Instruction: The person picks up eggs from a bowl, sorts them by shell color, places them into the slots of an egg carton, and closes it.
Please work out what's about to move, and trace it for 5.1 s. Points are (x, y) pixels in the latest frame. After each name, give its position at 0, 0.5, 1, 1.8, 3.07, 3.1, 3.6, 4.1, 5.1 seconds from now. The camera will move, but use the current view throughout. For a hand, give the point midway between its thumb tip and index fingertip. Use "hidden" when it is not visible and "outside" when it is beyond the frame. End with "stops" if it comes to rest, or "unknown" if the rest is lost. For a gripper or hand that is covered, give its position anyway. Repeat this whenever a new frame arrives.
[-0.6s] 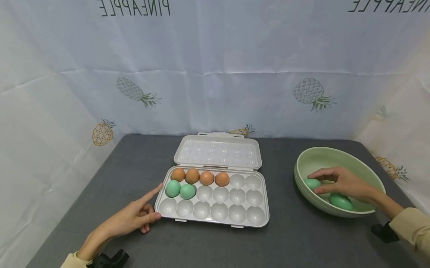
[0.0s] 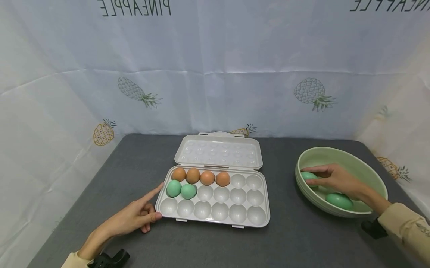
green egg: (310, 178) (313, 180) (313, 166) (295, 150) (221, 171) (220, 172) (208, 183) (204, 192) (205, 192)
right hand: (307, 178) (306, 181) (311, 167) (293, 151) (219, 172) (217, 172) (202, 185) (200, 197) (210, 176)

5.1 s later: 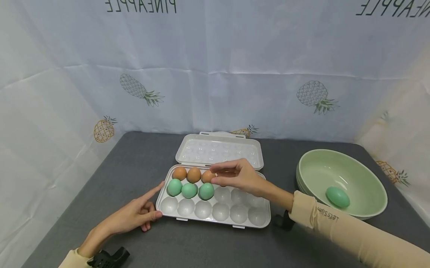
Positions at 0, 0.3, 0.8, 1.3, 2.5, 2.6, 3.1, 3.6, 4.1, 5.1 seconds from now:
green egg: (338, 197) (338, 197) (338, 197) (338, 197) (338, 198) (338, 198) (328, 189) (312, 179) (310, 177) (301, 148)
right hand: (212, 176) (233, 167) (285, 164) (334, 168) unknown

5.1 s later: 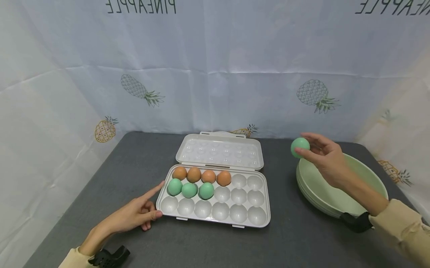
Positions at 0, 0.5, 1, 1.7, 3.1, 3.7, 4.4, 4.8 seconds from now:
green egg: (300, 147) (258, 156) (231, 174) (223, 193) stops
white plastic egg carton lid: (220, 151) (220, 151) (220, 151) (220, 151) (220, 151) (220, 151) (220, 146) (220, 142)
left hand: (160, 199) (160, 199) (160, 199) (161, 199) (161, 199) (165, 178) (167, 172) (165, 172)
right hand: (302, 145) (257, 155) (228, 175) (220, 195) (265, 175) stops

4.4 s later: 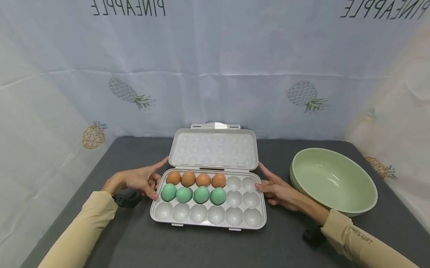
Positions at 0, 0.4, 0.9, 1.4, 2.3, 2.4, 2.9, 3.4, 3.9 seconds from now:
white plastic egg carton lid: (214, 149) (214, 144) (208, 177) (209, 191) (208, 196) stops
left hand: (161, 177) (159, 176) (158, 183) (157, 199) (167, 215) (168, 215) (170, 216) stops
right hand: (257, 175) (259, 175) (260, 184) (263, 189) (247, 225) (247, 227) (244, 229) (247, 229) (245, 225)

